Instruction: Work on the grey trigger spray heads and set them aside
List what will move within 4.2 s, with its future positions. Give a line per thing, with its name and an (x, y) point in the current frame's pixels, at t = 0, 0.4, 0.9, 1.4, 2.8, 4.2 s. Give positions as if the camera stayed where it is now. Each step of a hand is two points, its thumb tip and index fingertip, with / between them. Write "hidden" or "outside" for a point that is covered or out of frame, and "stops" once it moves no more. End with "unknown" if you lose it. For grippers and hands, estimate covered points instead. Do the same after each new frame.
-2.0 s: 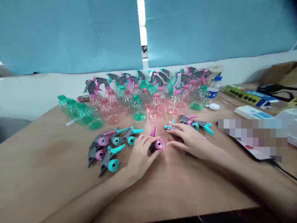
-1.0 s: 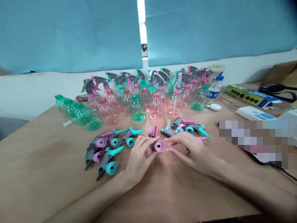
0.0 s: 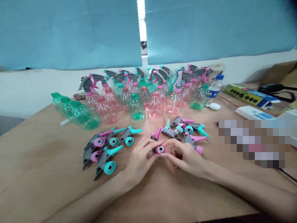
grey spray head with pink trigger and collar: (157, 145) (160, 145) (153, 141) (152, 140) (161, 147) (161, 151)
small white gasket: (161, 149) (163, 153) (167, 153) (163, 154) (164, 153) hidden
left hand: (158, 152)/(164, 145) (160, 155)/(166, 150) (156, 148)/(159, 142) (155, 146)/(157, 138) (162, 157)/(167, 149) (163, 159)/(168, 150)
right hand: (164, 156)/(161, 149) (166, 152)/(163, 154) (169, 149)/(169, 155) (165, 161)/(168, 160) (167, 151)/(170, 149) (167, 155)/(166, 154)

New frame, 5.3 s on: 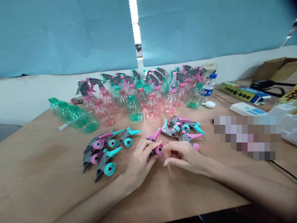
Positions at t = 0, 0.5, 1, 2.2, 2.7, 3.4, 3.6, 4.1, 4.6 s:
grey spray head with pink trigger and collar: (155, 146) (151, 148) (116, 140) (117, 136) stops
grey spray head with teal trigger and collar: (169, 131) (169, 131) (169, 131) (171, 129) (152, 140) (156, 141) (155, 140) (157, 140) (158, 142)
left hand: (158, 153)/(162, 144) (155, 153)/(158, 143) (121, 145)/(121, 135) (178, 135)/(174, 129) (156, 144)/(153, 140) (161, 145)/(162, 139) (158, 144)/(159, 138) (159, 144)/(163, 137) (159, 146)/(164, 137)
right hand: (163, 165)/(163, 158) (168, 152)/(166, 146) (164, 153)/(164, 148) (178, 124)/(177, 124) (167, 152)/(167, 153) (168, 148)/(165, 144) (166, 151)/(162, 141) (166, 153)/(160, 140) (165, 154)/(161, 143)

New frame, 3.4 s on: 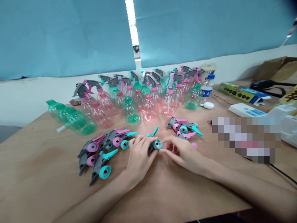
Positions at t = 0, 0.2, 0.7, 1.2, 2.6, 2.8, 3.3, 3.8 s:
left hand: (157, 148)/(158, 142) (154, 147)/(155, 140) (155, 147)/(159, 139) (156, 149)/(161, 139) (158, 149)/(164, 139) (157, 149)/(161, 138) (158, 150)/(160, 140) (157, 148)/(158, 140)
right hand: (164, 151)/(162, 146) (162, 154)/(158, 144) (162, 156)/(156, 143) (161, 157)/(157, 146) (161, 152)/(159, 146) (161, 151)/(160, 145) (159, 156)/(154, 144) (161, 152)/(158, 142)

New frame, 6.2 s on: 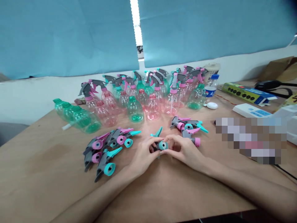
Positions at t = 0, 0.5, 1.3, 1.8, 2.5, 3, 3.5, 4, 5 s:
small white gasket: (163, 145) (168, 147) (169, 142) (165, 147) (166, 147) (166, 146) (165, 146) (164, 145) hidden
left hand: (164, 151)/(166, 141) (166, 151)/(167, 144) (165, 150)/(163, 141) (167, 153)/(167, 143) (166, 152)/(169, 141) (165, 152)/(169, 142) (166, 153)/(171, 145) (166, 150)/(168, 140) (161, 148)/(164, 138)
right hand: (163, 152)/(164, 145) (164, 152)/(169, 151) (168, 140)/(171, 144) (164, 144)/(173, 145) (174, 150)/(172, 147) (173, 150)/(170, 147) (172, 148)/(169, 147) (168, 146)/(167, 145) (165, 156)/(162, 149)

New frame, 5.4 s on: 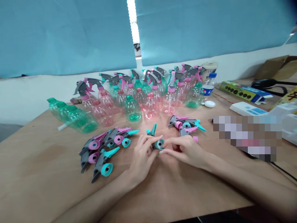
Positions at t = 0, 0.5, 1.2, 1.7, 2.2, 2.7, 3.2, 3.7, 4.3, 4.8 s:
grey spray head with teal trigger and collar: (156, 143) (154, 143) (128, 162) (124, 160) (120, 158) stops
grey spray head with pink trigger and collar: (187, 134) (187, 134) (187, 139) (177, 140) (157, 145) (156, 144) (156, 143) (158, 143) (159, 145) (161, 145)
small white gasket: hidden hidden hidden hidden hidden (159, 145) (159, 143) (160, 144) (162, 148) (164, 151)
left hand: (159, 148)/(163, 140) (157, 147)/(160, 138) (131, 165)/(137, 158) (147, 163)/(148, 147) (161, 150)/(162, 142) (161, 151)/(161, 142) (160, 149)/(162, 139) (160, 149)/(163, 138) (162, 151)/(167, 142) (162, 153)/(167, 149)
right hand: (163, 152)/(164, 151) (162, 159)/(155, 149) (190, 147)/(193, 137) (184, 145)/(180, 141) (165, 150)/(163, 144) (163, 151)/(160, 145) (161, 155)/(159, 141) (161, 153)/(160, 141) (166, 148)/(161, 149) (168, 151)/(164, 153)

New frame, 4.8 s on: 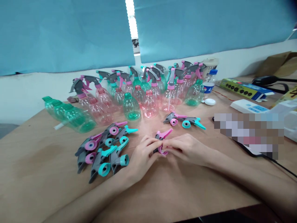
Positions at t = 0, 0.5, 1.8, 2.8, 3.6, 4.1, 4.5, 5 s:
grey spray head with pink trigger and collar: (161, 144) (161, 145) (152, 138) (156, 141) stops
small white gasket: (163, 151) hidden (165, 140) (161, 137) (156, 142) (156, 142) (155, 141) hidden
left hand: (161, 152)/(166, 148) (163, 154)/(166, 148) (155, 145)/(157, 135) (159, 149)/(160, 139) (157, 147)/(157, 138) (159, 147)/(158, 138) (157, 146)/(157, 138) (157, 147)/(158, 141)
right hand: (167, 150)/(164, 152) (169, 150)/(164, 151) (168, 140)/(170, 142) (162, 134)/(160, 138) (162, 135)/(163, 140) (164, 138)/(171, 142) (160, 143)/(165, 141) (159, 144)/(163, 145)

